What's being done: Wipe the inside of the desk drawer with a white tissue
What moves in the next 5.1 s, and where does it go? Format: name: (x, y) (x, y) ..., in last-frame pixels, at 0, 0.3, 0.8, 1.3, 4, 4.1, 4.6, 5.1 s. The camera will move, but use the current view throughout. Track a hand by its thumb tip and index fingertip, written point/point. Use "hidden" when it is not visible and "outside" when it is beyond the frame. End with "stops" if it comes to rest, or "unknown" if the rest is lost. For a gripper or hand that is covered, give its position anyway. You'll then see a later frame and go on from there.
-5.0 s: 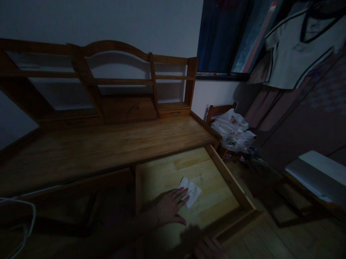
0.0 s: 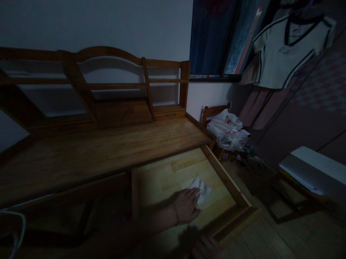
white tissue: (200, 191) (187, 173) (230, 200) (230, 200) (231, 199) (229, 198) (200, 179) (213, 191)
left hand: (201, 212)/(201, 195) (194, 190)/(189, 176) (230, 217)/(234, 208) (229, 216)/(235, 209) (233, 211)/(230, 213) (231, 211)/(231, 211) (200, 190)/(205, 184) (210, 199)/(217, 197)
right hand: (191, 253)/(191, 251) (197, 258)/(192, 250) (198, 257)/(192, 252) (199, 256)/(193, 253) (196, 258)/(192, 252) (196, 257)/(192, 253) (193, 256)/(192, 251) (195, 258)/(191, 251)

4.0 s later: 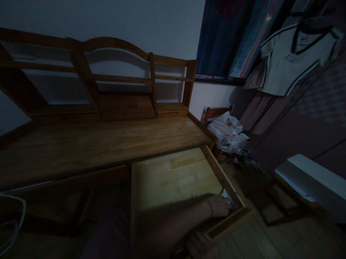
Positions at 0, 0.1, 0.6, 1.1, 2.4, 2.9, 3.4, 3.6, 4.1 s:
white tissue: (227, 198) (225, 197) (199, 177) (210, 190) hidden hidden hidden (159, 219) (168, 188)
left hand: (229, 210)/(226, 212) (227, 209)/(226, 209) (198, 188)/(204, 182) (208, 197)/(214, 195) unknown
right hand: (192, 249)/(188, 245) (192, 249)/(188, 245) (189, 248)/(187, 244) (191, 250)/(187, 243) (193, 252)/(188, 246) (193, 250)/(186, 244) (189, 255)/(187, 246) (189, 256)/(187, 245) (192, 253)/(186, 244)

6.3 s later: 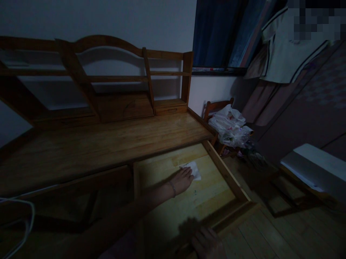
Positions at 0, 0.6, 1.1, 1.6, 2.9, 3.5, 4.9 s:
white tissue: (190, 171) (190, 177) (191, 178) (189, 176) (192, 197) (170, 158) (169, 157)
left hand: (190, 180)/(192, 177) (189, 198)/(195, 183) (190, 197)/(196, 181) (188, 194)/(194, 176) (189, 229)/(196, 196) (175, 167)/(172, 153) (173, 164)/(169, 152)

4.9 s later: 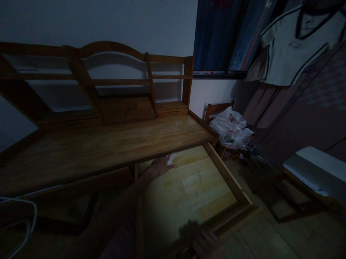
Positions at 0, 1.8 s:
white tissue: (170, 159) (183, 169)
left hand: (174, 166)/(170, 154) (184, 185)/(189, 169)

